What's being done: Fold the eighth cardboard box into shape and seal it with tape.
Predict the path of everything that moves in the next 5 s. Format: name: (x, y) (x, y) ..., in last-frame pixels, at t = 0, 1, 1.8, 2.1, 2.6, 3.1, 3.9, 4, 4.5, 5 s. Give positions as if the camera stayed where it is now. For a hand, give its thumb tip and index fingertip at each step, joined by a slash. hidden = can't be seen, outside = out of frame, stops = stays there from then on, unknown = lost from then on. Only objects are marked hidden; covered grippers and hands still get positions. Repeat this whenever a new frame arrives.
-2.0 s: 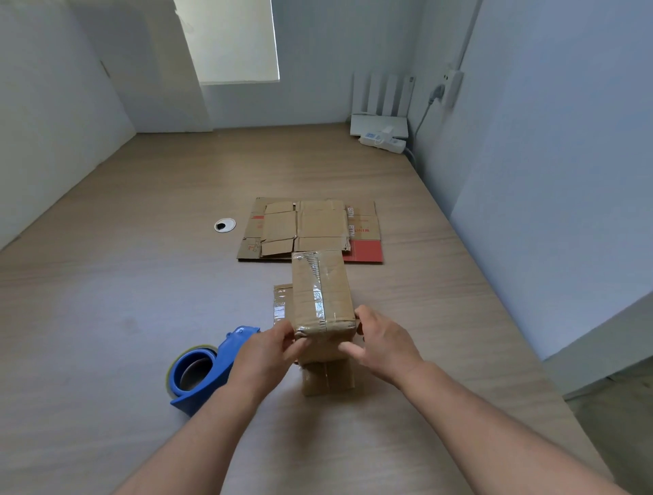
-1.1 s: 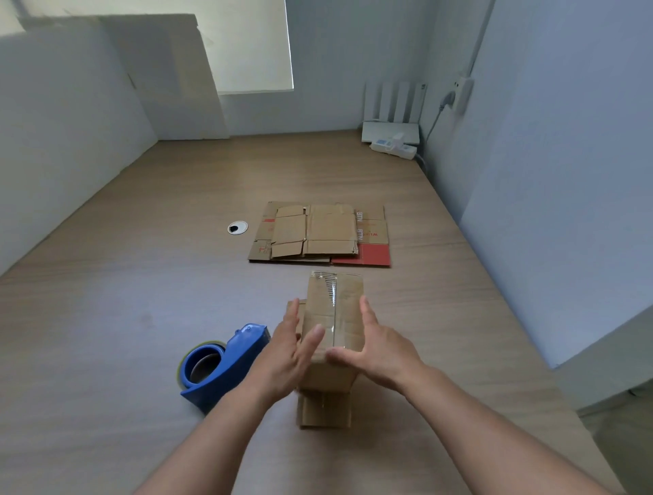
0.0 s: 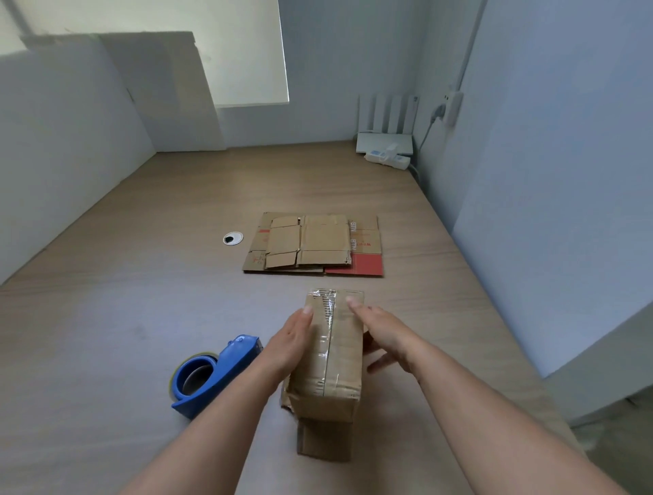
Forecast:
narrow brown cardboard box: (329, 357) (328, 298) (317, 298) (250, 361) outside hidden hidden hidden hidden hidden
left hand: (311, 303)/(311, 303) (320, 317)/(313, 316) (281, 332)/(281, 312) (214, 422)/(210, 398) outside unknown
right hand: (346, 298)/(347, 317) (353, 298)/(356, 312) (362, 310)/(367, 322) (305, 352)/(312, 363) outside unknown

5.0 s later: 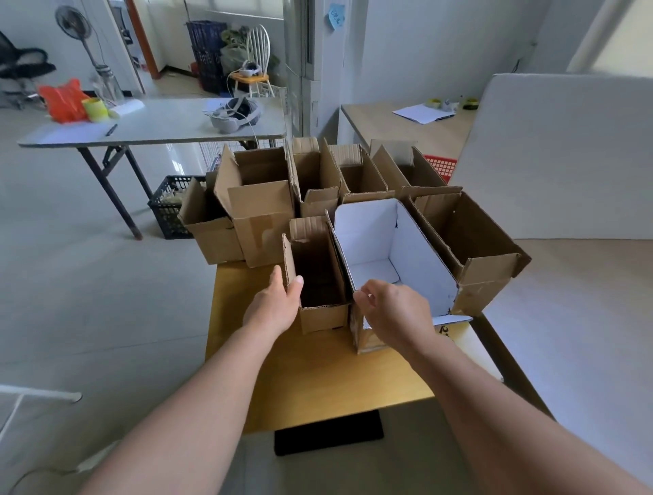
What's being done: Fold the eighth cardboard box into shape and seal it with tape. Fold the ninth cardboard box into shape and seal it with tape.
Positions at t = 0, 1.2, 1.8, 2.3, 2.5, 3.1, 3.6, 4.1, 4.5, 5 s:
left hand: (298, 275)/(278, 261) outside outside outside outside outside outside outside outside outside
right hand: (359, 284)/(364, 291) outside outside outside outside outside unknown

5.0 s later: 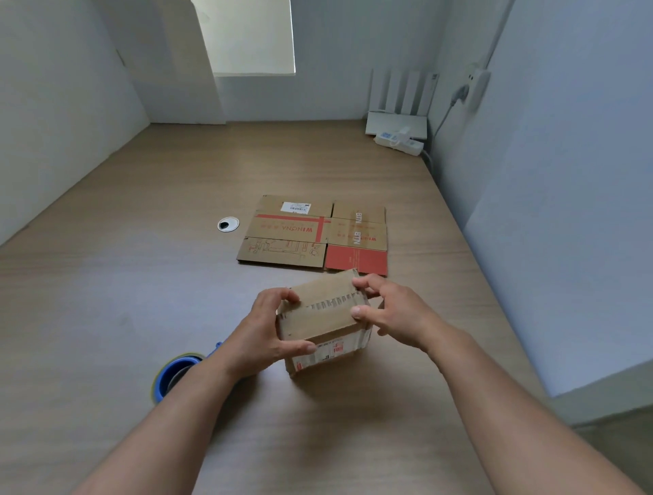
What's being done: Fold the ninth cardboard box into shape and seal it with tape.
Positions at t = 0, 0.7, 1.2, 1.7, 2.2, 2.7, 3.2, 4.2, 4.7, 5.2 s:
small cardboard box with white label: (325, 322) (337, 330) (322, 335) (324, 340) (321, 339) (319, 340) (322, 340) (328, 347) (316, 351) (316, 350)
blue tape dispenser: (181, 376) (181, 376) (181, 376) (181, 376) (181, 376) (218, 363) (234, 315) (303, 315) (298, 313) (306, 310)
left hand: (315, 346)/(299, 303) (320, 340)/(309, 308) (309, 342)/(297, 309) (312, 345)/(303, 295) (308, 343)/(304, 296) (237, 366)/(203, 369) (243, 321)/(224, 323) (308, 337)/(295, 310) (308, 317)/(290, 305) (315, 318)/(301, 295)
right hand: (352, 306)/(351, 276) (364, 314)/(364, 292) (348, 319)/(344, 288) (354, 330)/(351, 292) (347, 328)/(344, 297) (346, 327)/(344, 299) (344, 328)/(344, 299) (350, 303)/(351, 309) (368, 305)/(360, 312) (368, 306)/(361, 312)

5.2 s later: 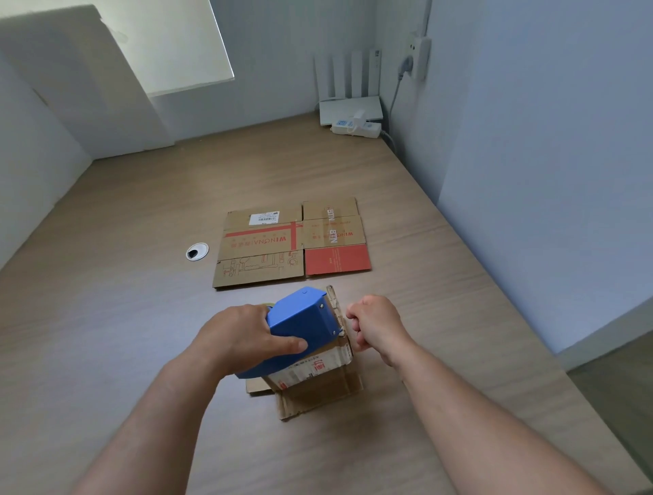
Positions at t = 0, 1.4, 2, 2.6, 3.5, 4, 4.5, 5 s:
small cardboard box with white label: (312, 367) (305, 361) (300, 364) (299, 368) (297, 370) (296, 352) (294, 355) (289, 357)
blue tape dispenser: (294, 328) (293, 313) (278, 318) (283, 315) (278, 316) (158, 346) (146, 363) (133, 328)
left hand: (303, 338)/(284, 315) (300, 323)/(276, 319) (293, 324)/(268, 316) (295, 324)/(271, 314) (294, 328)/(272, 315) (177, 354)/(171, 360) (170, 360)/(174, 376) (128, 338)/(171, 345)
right hand: (357, 309)/(350, 318) (327, 305)/(333, 315) (321, 299)/(328, 310) (320, 310)/(314, 289) (319, 313)/(315, 296) (319, 310)/(316, 293) (323, 296)/(310, 293) (315, 293)/(311, 291)

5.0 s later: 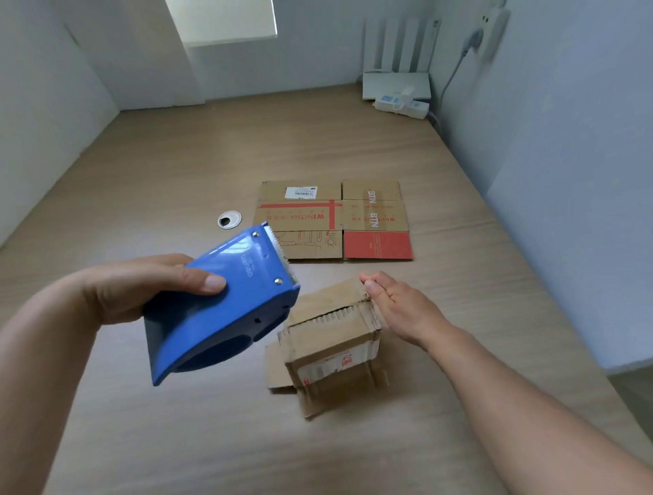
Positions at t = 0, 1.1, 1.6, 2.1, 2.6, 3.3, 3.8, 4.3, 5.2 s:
small cardboard box with white label: (332, 342) (311, 342) (343, 350) (342, 355) (337, 358) (338, 356) (337, 357) (335, 358) (340, 361)
blue tape dispenser: (221, 304) (209, 328) (258, 387) (254, 390) (288, 291) (266, 288) (219, 384) (211, 416) (241, 417)
left hand: (209, 313)/(231, 320) (225, 330)/(217, 335) (274, 386)/(267, 389) (270, 388)/(257, 386) (300, 298)/(287, 293) (275, 304)/(256, 299) (258, 366)/(213, 371) (237, 416)/(217, 401) (262, 386)/(241, 399)
right hand: (366, 279)/(358, 276) (339, 308)/(349, 278) (369, 296)/(370, 269) (357, 316)/(352, 279) (360, 313)/(350, 278) (358, 322)/(360, 278) (358, 322)/(357, 290) (357, 321)/(355, 290) (349, 326)/(338, 293)

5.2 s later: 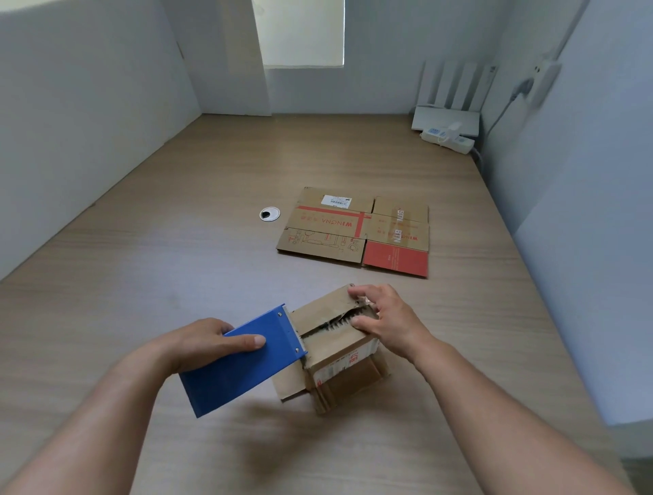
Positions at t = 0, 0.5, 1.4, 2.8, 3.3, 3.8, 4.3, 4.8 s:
small cardboard box with white label: (336, 345) (332, 345) (327, 351) (314, 357) (316, 354) stops
blue tape dispenser: (243, 360) (233, 370) (211, 400) (231, 325) (214, 349) stops
left hand: (264, 339)/(246, 353) (252, 349)/(236, 364) (223, 383)/(226, 397) (230, 323)/(215, 324) (277, 337)/(243, 321) (276, 317)/(290, 330) (284, 319)/(291, 348) (286, 315)/(299, 335)
right hand: (350, 316)/(347, 286) (351, 299)/(352, 298) (352, 302)/(347, 291) (352, 317)/(366, 302) (345, 324)/(371, 313) (350, 318)/(352, 346) (333, 313)/(348, 335) (354, 307)/(356, 345)

